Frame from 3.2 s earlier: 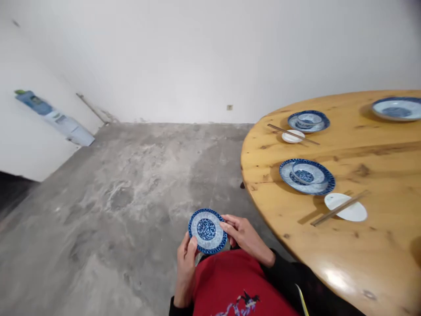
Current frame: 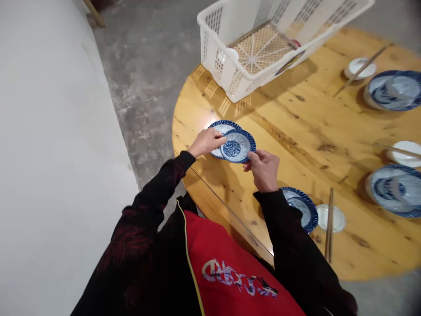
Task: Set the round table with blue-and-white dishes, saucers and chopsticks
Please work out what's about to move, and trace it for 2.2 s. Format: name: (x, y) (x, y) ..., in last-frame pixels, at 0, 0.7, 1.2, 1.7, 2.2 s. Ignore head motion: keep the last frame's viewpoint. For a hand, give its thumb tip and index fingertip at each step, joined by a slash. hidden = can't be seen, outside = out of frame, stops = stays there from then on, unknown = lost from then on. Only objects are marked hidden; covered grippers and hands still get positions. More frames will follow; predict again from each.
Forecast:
small blue-and-white dish: (237, 146) (227, 141) (227, 140) (228, 138) (230, 135)
left hand: (225, 139)/(217, 149) (218, 132)/(222, 130) (217, 131)/(221, 130) unknown
right hand: (248, 155)/(246, 158) (236, 148)/(237, 150) (235, 148)/(236, 150) (236, 146)/(236, 153) (250, 209)/(246, 209)

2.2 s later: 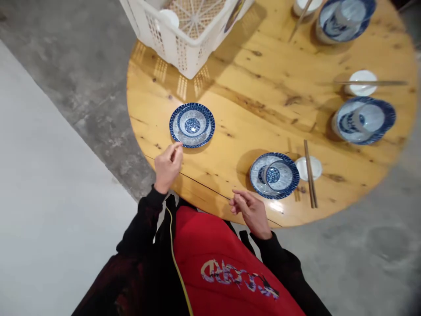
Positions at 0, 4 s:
left hand: (181, 149)/(184, 146) outside
right hand: (235, 194)/(233, 192) outside

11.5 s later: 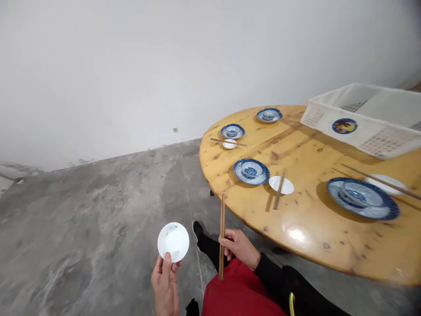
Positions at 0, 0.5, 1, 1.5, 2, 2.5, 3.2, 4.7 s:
small white saucer: (173, 242) (154, 170) (147, 139) (176, 118) (204, 102) (240, 102) (259, 111) (262, 111)
pair of wooden chopsticks: (222, 237) (167, 169) (173, 144) (185, 131) (210, 113) (225, 117) (239, 107) (255, 111)
right hand: (216, 239)/(222, 244) (163, 170)/(167, 174) (170, 143)/(172, 148) (183, 128)/(183, 133) (209, 110)/(208, 116) (223, 112)/(219, 118) (238, 103)/(234, 108) (255, 108)/(252, 111)

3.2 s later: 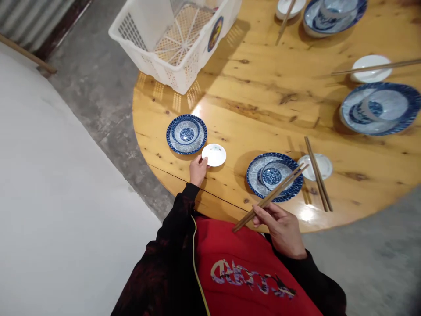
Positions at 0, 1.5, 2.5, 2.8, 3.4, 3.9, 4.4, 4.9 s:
pair of wooden chopsticks: (270, 197) (210, 164) (209, 158) stops
left hand: (207, 157)/(208, 160) (204, 182)/(203, 187) (202, 172)/(203, 180) (191, 169)/(191, 174) (171, 151)/(173, 154) (172, 140)/(173, 143) stops
right hand: (252, 207)/(255, 212) (201, 167)/(206, 171) (202, 165)/(204, 174) (208, 169)/(208, 175) (211, 177)/(211, 183) (215, 181)/(214, 185) (217, 186)/(216, 190) (214, 187)/(213, 192)

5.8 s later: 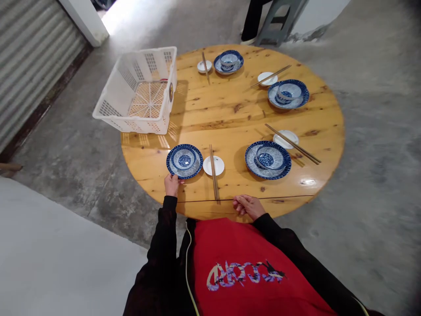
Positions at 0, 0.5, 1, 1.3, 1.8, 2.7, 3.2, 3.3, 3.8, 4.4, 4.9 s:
left hand: (178, 173)/(178, 174) (178, 174)/(179, 174) (178, 174)/(178, 174) (174, 174)/(175, 176) (173, 196)/(173, 193) (239, 199)/(233, 199) (227, 211)/(226, 209) (221, 211)/(220, 209) (179, 176)/(179, 174) (177, 169)/(181, 175) (178, 171)/(182, 174)
right hand: (233, 197)/(235, 201) (233, 196)/(235, 201) (233, 197)/(236, 202) (234, 198)/(236, 202) (239, 198)/(241, 203) (301, 192)/(289, 194) (291, 202)/(284, 203) stops

